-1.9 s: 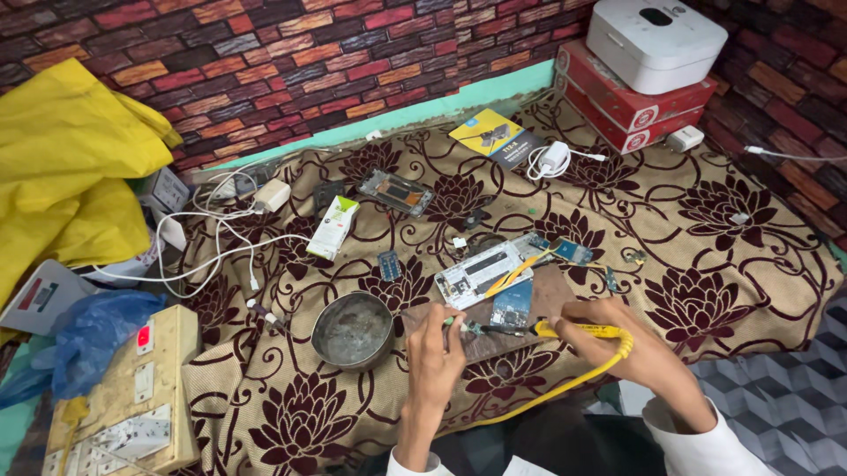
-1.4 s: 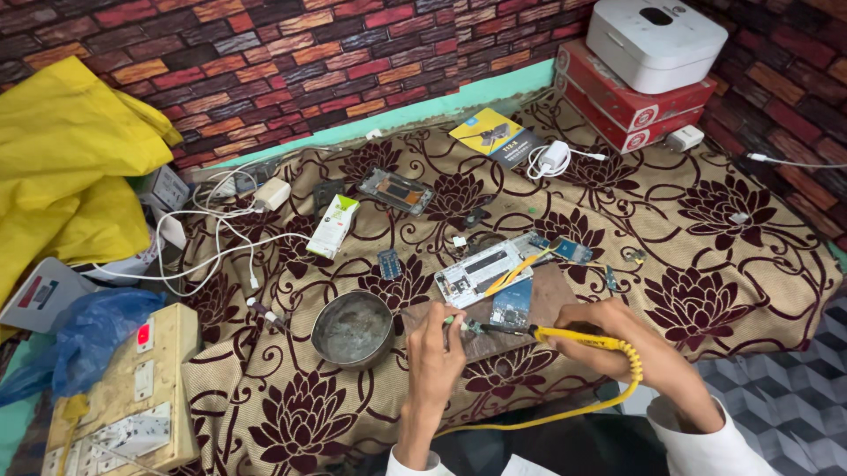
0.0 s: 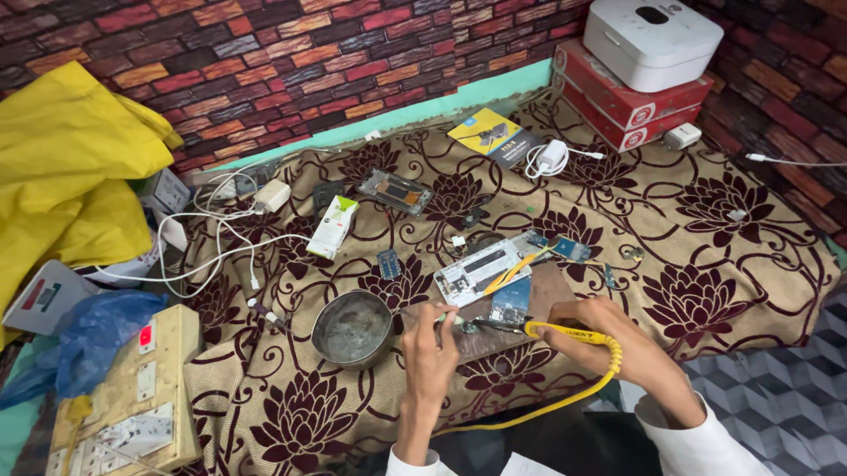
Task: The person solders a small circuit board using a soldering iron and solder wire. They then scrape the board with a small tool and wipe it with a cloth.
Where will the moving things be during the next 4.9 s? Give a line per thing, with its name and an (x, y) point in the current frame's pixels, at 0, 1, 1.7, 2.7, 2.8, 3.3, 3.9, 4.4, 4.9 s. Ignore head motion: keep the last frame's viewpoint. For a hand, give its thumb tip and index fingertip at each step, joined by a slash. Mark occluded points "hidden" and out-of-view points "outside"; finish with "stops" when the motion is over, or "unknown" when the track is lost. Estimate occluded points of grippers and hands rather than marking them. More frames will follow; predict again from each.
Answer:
yellow soldering iron: (548, 329) (546, 325) (547, 326) (546, 326) (542, 325) (540, 323) (543, 327) (561, 313) (564, 316)
right hand: (548, 336)/(553, 321) (549, 332)/(558, 316) (550, 336)/(557, 320) (545, 339)/(553, 328) (545, 335)/(551, 311) (542, 327)/(553, 331) (541, 333)/(553, 333) (563, 320)/(563, 321) (567, 321)/(569, 317)

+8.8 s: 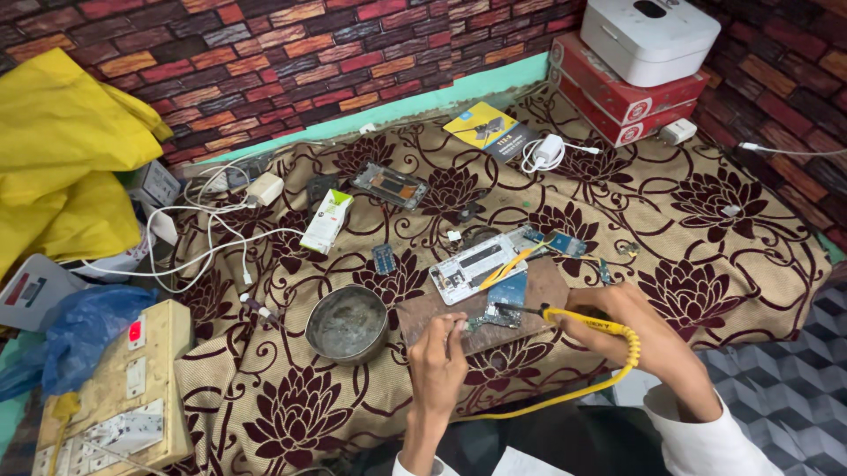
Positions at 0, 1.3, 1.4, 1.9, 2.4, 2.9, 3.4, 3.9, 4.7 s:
yellow soldering iron: (562, 315) (549, 331) stops
right hand: (562, 326)/(573, 324) (545, 334)/(559, 337) (547, 335)/(561, 337) (547, 347)/(550, 339) (549, 331)/(559, 339) (548, 345)/(550, 333) (545, 354)/(540, 327) (558, 344)/(545, 325) (550, 341)/(557, 336)

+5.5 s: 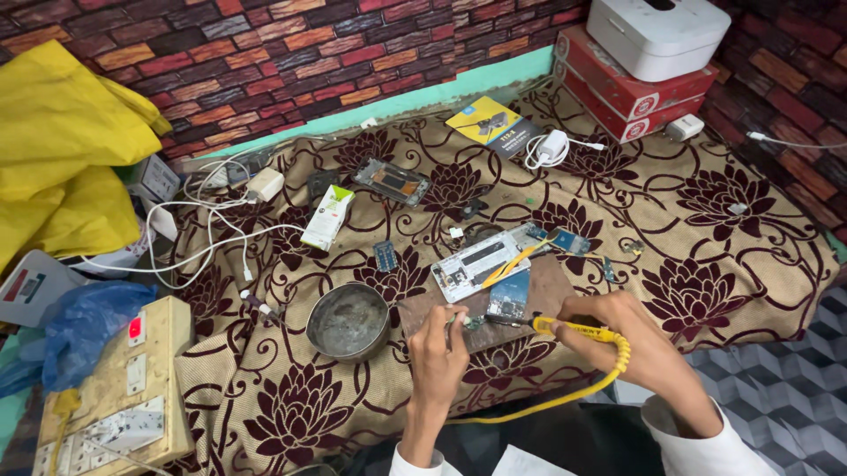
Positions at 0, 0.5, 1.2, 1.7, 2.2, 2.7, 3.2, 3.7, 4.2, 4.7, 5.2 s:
right hand: (558, 331)/(563, 327) (559, 336)/(565, 332) (556, 337)/(566, 334) (558, 345)/(560, 334) (558, 340)/(571, 335) (554, 336)/(562, 334) (553, 339)/(561, 337) (549, 342)/(559, 341) (547, 348)/(558, 344) (549, 346)/(552, 335) (550, 341)/(562, 341)

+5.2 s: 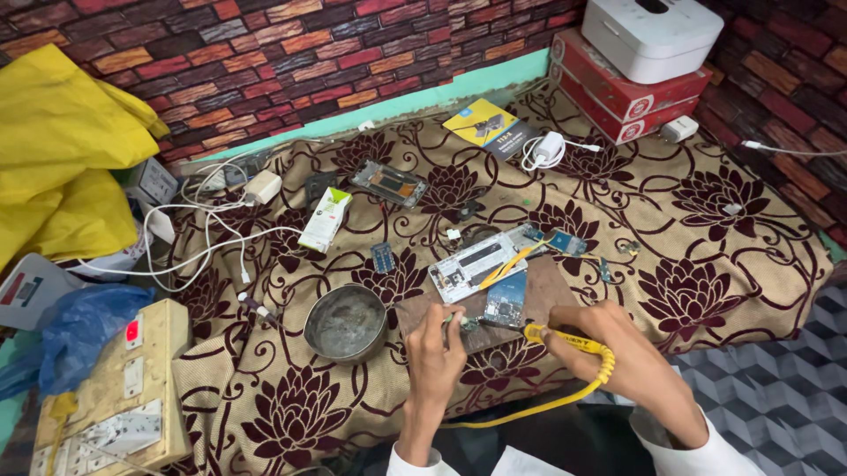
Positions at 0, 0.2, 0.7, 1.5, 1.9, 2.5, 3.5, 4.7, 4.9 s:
yellow soldering iron: (544, 335) (542, 338) (552, 332) (548, 337) (563, 325) (563, 315) (567, 308) (575, 300) (575, 302)
small thin hand tool: (446, 329) (447, 329) (445, 328) (432, 328) stops
left hand: (457, 314)/(452, 311) (458, 314)/(452, 312) (457, 314)/(452, 311) (444, 315)/(439, 316) stops
right hand: (547, 341)/(559, 341) (545, 349)/(553, 342) (555, 343)/(557, 337) (549, 346)/(559, 341) (563, 320)/(568, 321) (576, 318)/(576, 314) (582, 313)/(583, 310) (585, 298)/(596, 305) (585, 297)/(593, 299)

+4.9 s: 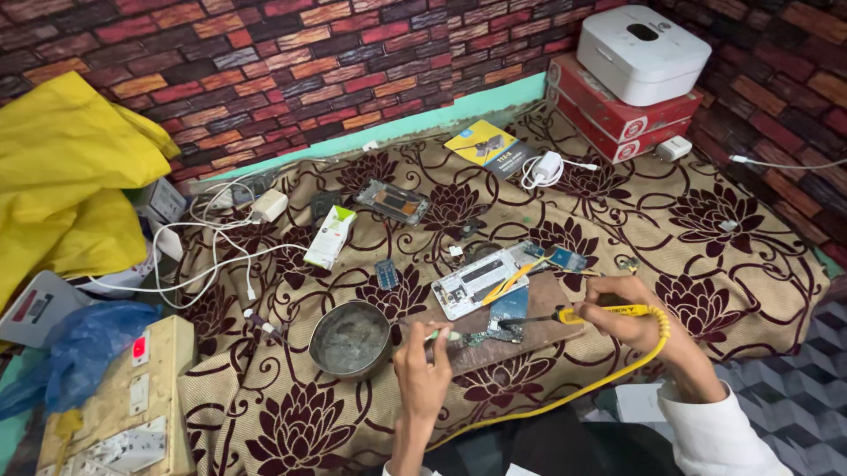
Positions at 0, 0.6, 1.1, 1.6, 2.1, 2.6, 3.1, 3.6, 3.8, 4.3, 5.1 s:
right hand: (585, 311)/(594, 313) (584, 311)/(592, 320) (579, 320)/(593, 316) (580, 316)/(595, 327) (577, 323)/(594, 321) (582, 314)/(593, 325) (579, 313)/(587, 321) (573, 324)/(588, 322) (577, 320)/(591, 320) (572, 324)/(589, 321) (580, 312)/(593, 321)

